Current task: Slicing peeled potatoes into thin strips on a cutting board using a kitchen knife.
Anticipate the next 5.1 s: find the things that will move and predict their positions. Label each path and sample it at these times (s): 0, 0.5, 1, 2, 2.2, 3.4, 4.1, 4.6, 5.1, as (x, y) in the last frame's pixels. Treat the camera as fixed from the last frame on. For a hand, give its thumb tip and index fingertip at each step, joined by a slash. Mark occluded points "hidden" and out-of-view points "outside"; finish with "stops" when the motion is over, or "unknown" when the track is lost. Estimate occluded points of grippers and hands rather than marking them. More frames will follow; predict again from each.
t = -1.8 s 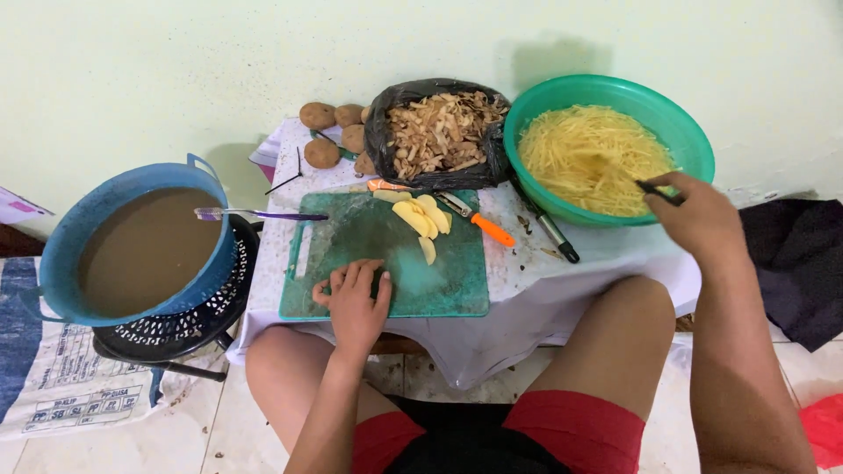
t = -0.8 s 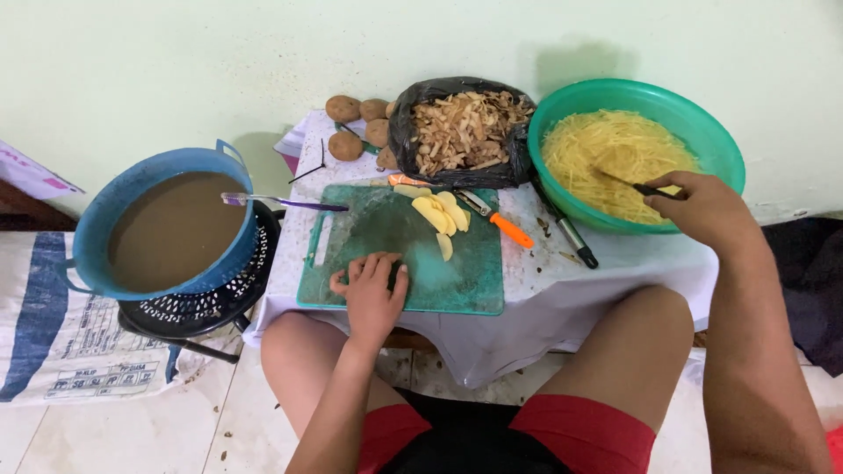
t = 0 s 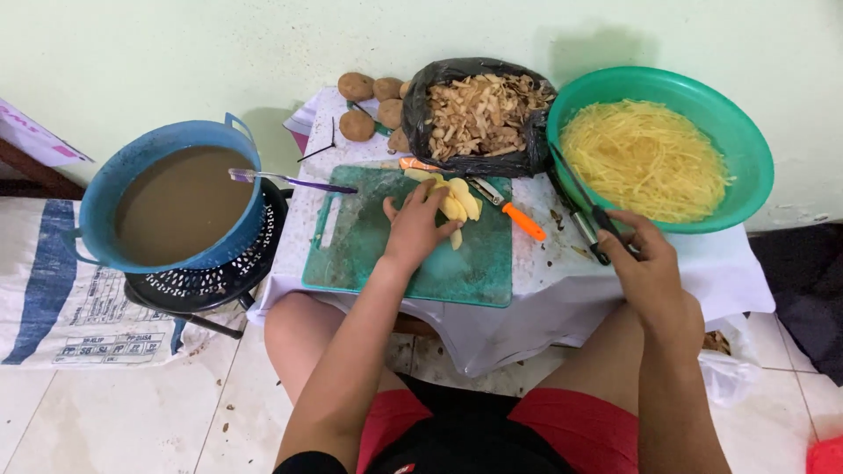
black-handled kitchen knife: (591, 205) (560, 223) (484, 278) (458, 284) (458, 284) (450, 271) (466, 284) (456, 282) (478, 311)
small stack of peeled potato slices: (444, 199) (436, 199) (430, 251) stops
left hand: (458, 226)/(445, 192) (431, 210)/(430, 193) (423, 234)/(423, 227) (433, 264)/(425, 249) (433, 265)/(425, 250) (440, 286)/(425, 246) (441, 282)/(426, 249) stops
right hand: (603, 241)/(609, 215) (576, 252)/(581, 231) (503, 302)/(494, 281) (476, 309)/(466, 283) (473, 308)/(464, 282) (461, 302)/(460, 275) (479, 321)/(477, 292) (467, 316)/(466, 286) (493, 354)/(492, 322)

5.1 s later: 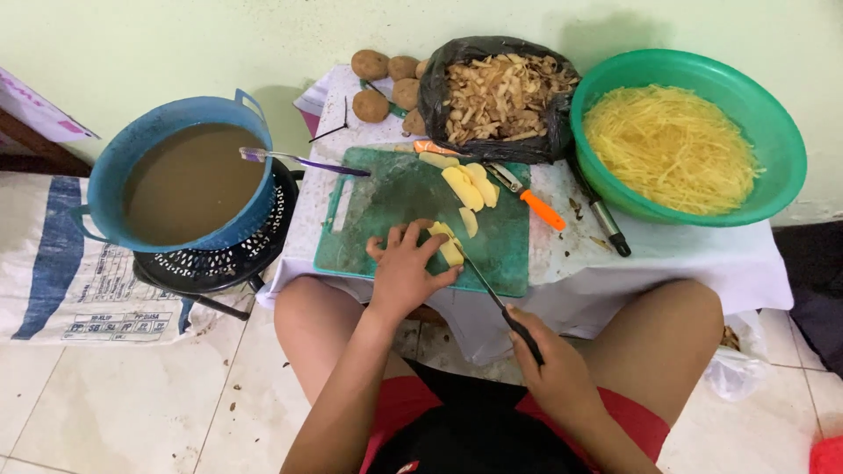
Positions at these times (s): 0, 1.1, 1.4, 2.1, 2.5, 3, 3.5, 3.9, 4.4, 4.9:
black-handled kitchen knife: (498, 302) (469, 263) (477, 270) (481, 277) (474, 270) (499, 301) (488, 278) (482, 277) (462, 255) (501, 297)
right hand: (514, 346)/(513, 313) (488, 297)/(484, 272) (495, 303)/(491, 278) (496, 317)/(494, 285) (492, 301)/(487, 275) (520, 335)/(511, 309) (507, 307)/(496, 279) (502, 305)/(492, 281) (482, 285)/(476, 264) (519, 336)/(515, 303)

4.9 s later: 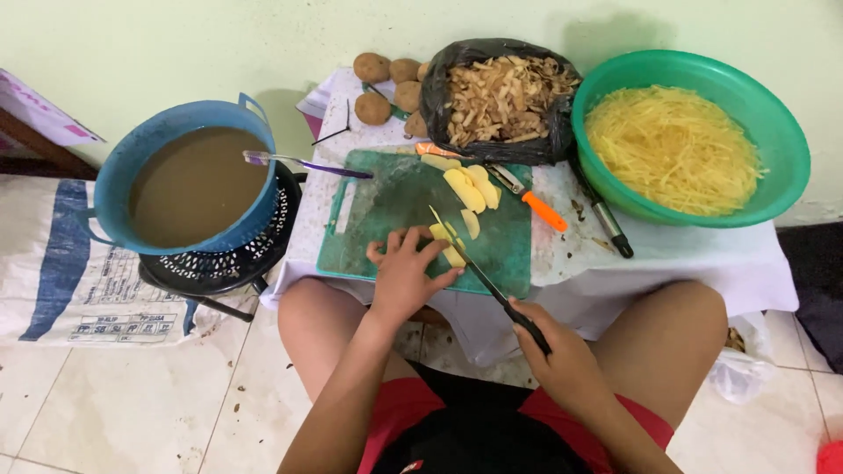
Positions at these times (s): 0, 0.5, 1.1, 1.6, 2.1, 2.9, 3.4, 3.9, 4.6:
black-handled kitchen knife: (502, 299) (491, 269) (478, 271) (495, 292) (490, 272) (480, 269) (484, 273) (471, 263) (505, 298)
right hand: (520, 338)/(515, 305) (508, 292)/(497, 270) (495, 296)/(489, 275) (510, 328)/(507, 297) (509, 298)/(498, 277) (497, 296)/(490, 272) (501, 299)/(492, 274) (489, 283)/(482, 264) (524, 335)/(519, 304)

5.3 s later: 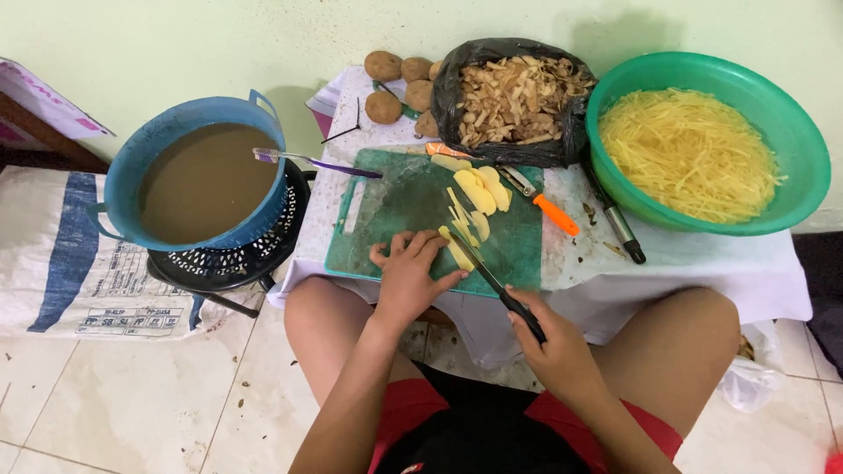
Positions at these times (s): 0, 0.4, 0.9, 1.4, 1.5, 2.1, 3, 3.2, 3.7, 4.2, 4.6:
black-handled kitchen knife: (498, 287) (504, 288) (499, 280) (487, 275) (475, 265) (515, 305) (478, 265) (483, 272) (501, 278) (486, 279) (478, 268)
right hand: (514, 324)/(510, 294) (519, 323)/(515, 292) (520, 306)/(509, 282) (501, 300)/(495, 275) (491, 290)/(487, 267) (534, 346)/(531, 316) (495, 290)/(489, 268) (503, 300)/(494, 277) (519, 306)/(511, 280) (502, 308)/(498, 281) (497, 296)/(492, 272)

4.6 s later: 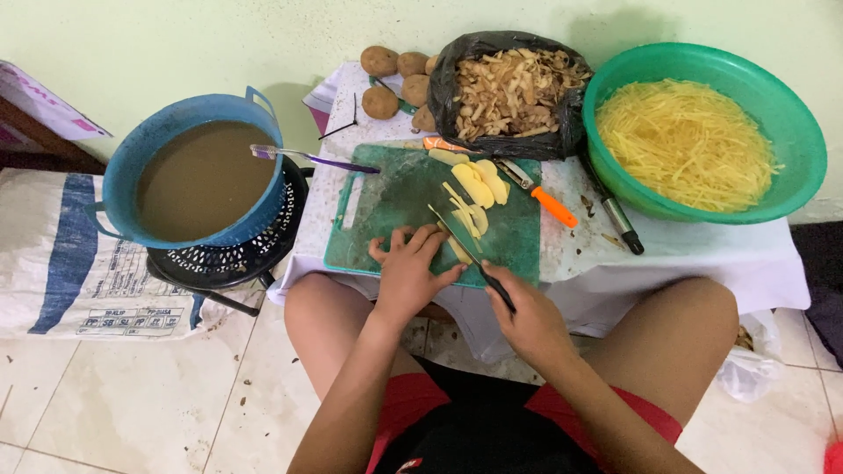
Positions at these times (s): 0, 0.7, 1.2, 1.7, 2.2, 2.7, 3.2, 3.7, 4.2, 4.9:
black-handled kitchen knife: (476, 262) (488, 273) (477, 268) (506, 301) (486, 276) (474, 265) (501, 294) (485, 281) (487, 283) (491, 290)
left hand: (467, 268)/(450, 234) (467, 268)/(450, 236) (467, 266)/(450, 236) (462, 267)/(444, 237) (455, 257)/(445, 242) (457, 252)/(454, 239) (454, 253)/(446, 242) stops
right hand: (495, 290)/(489, 266) (506, 300)/(496, 271) (494, 296)/(487, 269) (523, 340)/(520, 311) (499, 312)/(496, 282) (490, 297)/(488, 272) (517, 335)/(516, 303) (498, 320)/(496, 288) (500, 323)/(499, 291) (502, 328)/(503, 297)

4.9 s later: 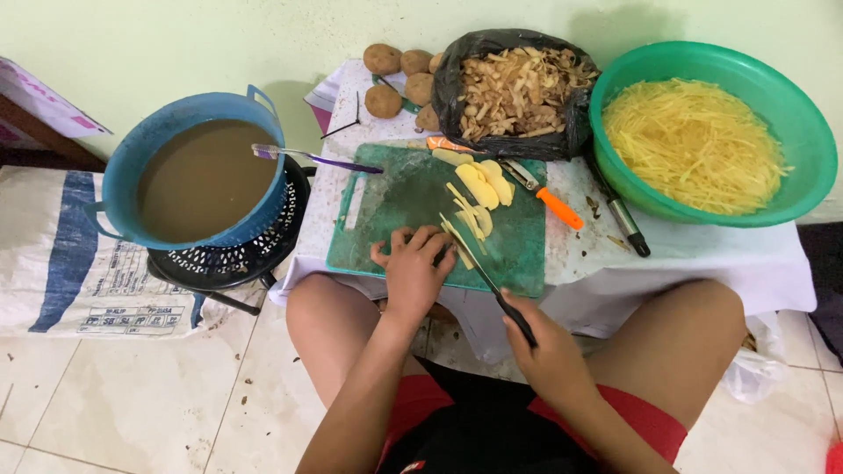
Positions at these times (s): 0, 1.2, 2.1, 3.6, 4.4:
black-handled kitchen knife: (495, 291) (490, 283) (510, 308) (505, 303) (508, 279)
right hand: (506, 330)/(507, 298) (505, 323)/(503, 288) (528, 340)/(521, 313) (520, 343)/(518, 311) (531, 308)/(519, 284)

